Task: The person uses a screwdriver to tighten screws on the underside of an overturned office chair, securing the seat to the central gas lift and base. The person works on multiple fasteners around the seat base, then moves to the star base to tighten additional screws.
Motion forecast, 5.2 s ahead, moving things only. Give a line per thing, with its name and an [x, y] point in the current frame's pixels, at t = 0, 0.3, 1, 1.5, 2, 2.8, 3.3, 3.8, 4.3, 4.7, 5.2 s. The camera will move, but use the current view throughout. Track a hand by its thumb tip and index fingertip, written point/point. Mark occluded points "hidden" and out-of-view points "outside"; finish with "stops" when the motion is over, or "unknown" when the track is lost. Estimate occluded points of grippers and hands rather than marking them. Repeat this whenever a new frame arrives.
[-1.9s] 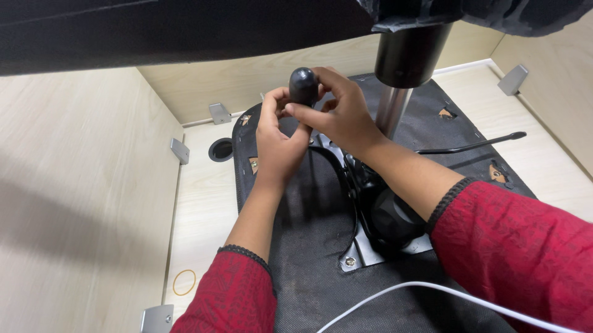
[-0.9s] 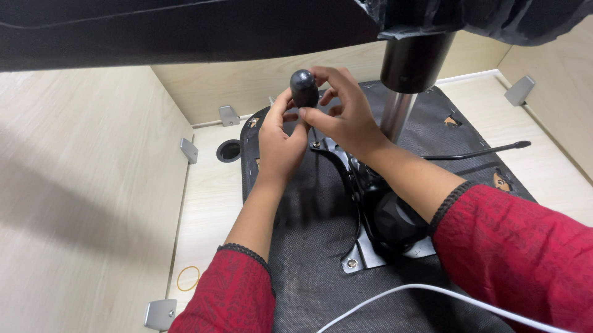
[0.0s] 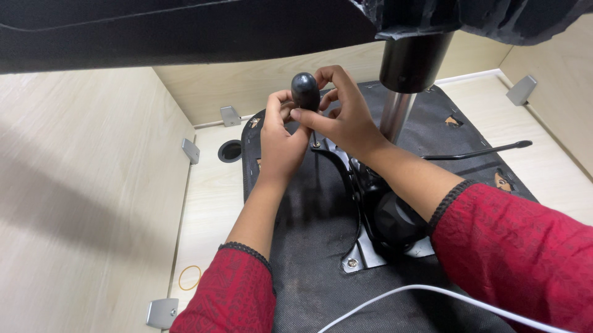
left hand: [311, 115]/[297, 96] [311, 116]/[301, 91] [312, 117]/[307, 92] [315, 121]/[310, 94] [310, 119]/[305, 92] [304, 116]/[291, 83] [319, 117]/[301, 89] [318, 119]/[307, 92] [315, 124]/[302, 91] [303, 116]/[288, 86] [312, 119]/[299, 95]

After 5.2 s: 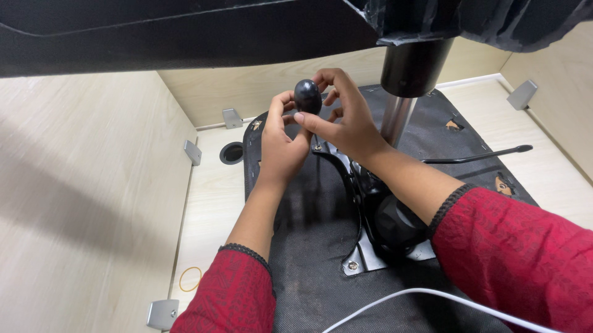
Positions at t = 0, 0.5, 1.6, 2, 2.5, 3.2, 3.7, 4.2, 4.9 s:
right hand: [298, 120]/[314, 88] [301, 120]/[311, 88] [297, 114]/[315, 92] [306, 116]/[303, 84] [295, 121]/[307, 87] [300, 119]/[306, 75] [294, 125]/[302, 88] [293, 123]/[310, 87] [300, 121]/[305, 82]

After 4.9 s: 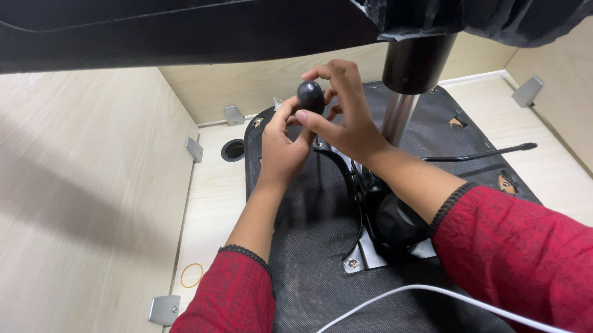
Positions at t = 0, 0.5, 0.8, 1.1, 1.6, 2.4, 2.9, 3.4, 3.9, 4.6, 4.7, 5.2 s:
left hand: [319, 119]/[312, 95] [320, 119]/[302, 98] [312, 118]/[304, 100] [324, 118]/[298, 92] [323, 122]/[298, 100] [323, 115]/[309, 97] [322, 115]/[308, 97] [317, 117]/[293, 92] [322, 112]/[305, 97] [322, 116]/[306, 103] stops
right hand: [302, 118]/[307, 79] [295, 119]/[310, 85] [302, 119]/[303, 88] [294, 123]/[311, 89] [294, 124]/[306, 90] [302, 119]/[311, 79] [297, 121]/[315, 87] [299, 118]/[308, 87] [297, 123]/[299, 88] [295, 120]/[302, 86] [295, 120]/[300, 90] [301, 117]/[310, 87]

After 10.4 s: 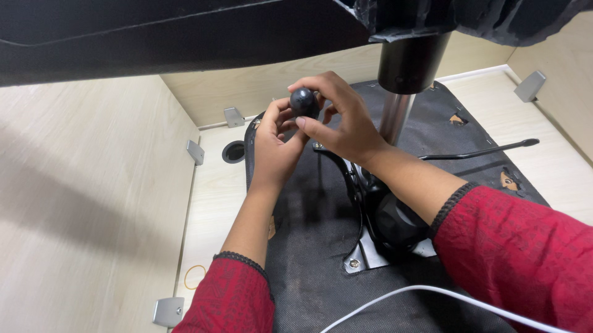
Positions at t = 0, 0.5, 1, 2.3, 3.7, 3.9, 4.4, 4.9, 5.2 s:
black-handled screwdriver: [306, 109] [304, 111] [306, 111] [312, 100] [317, 93] [316, 93] [321, 89] [314, 97] [313, 98]
left hand: [313, 123]/[302, 102] [319, 126]/[305, 104] [320, 125]/[306, 106] [309, 154]/[307, 135] [328, 196]/[325, 166] [326, 197]/[322, 166] [327, 198]/[317, 162] stops
right hand: [301, 121]/[296, 93] [291, 124]/[301, 93] [291, 128]/[308, 91] [301, 104]/[305, 68] [304, 98]/[320, 53] [305, 98]/[321, 56] [316, 90]/[335, 46] [309, 99]/[316, 60] [306, 102]/[315, 59]

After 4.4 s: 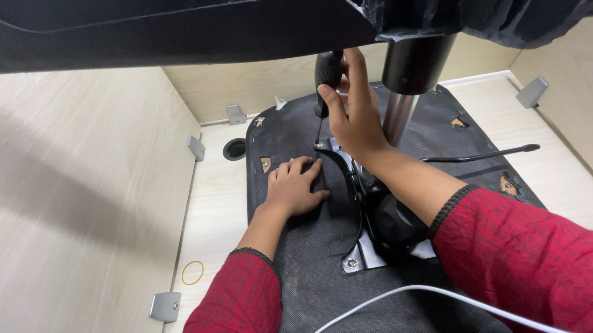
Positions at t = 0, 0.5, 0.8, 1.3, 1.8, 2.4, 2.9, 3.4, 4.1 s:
black-handled screwdriver: [325, 87] [319, 94] [317, 95] [317, 95] [316, 95] [313, 96] [308, 99] stops
left hand: [328, 196]/[319, 160] [328, 195]/[319, 160] [327, 195]/[318, 160] [327, 195]/[318, 160] [327, 195]/[318, 160] [321, 115]/[303, 86] [317, 108]/[297, 90] [325, 110]/[302, 92] [321, 113]/[303, 98]
right hand: [321, 88]/[340, 44] [313, 97]/[321, 58] [310, 99]/[320, 57] [310, 99]/[320, 57] [308, 100]/[318, 58] [298, 110]/[311, 68] [304, 110]/[308, 76] [298, 116]/[311, 83] [296, 118]/[310, 84]

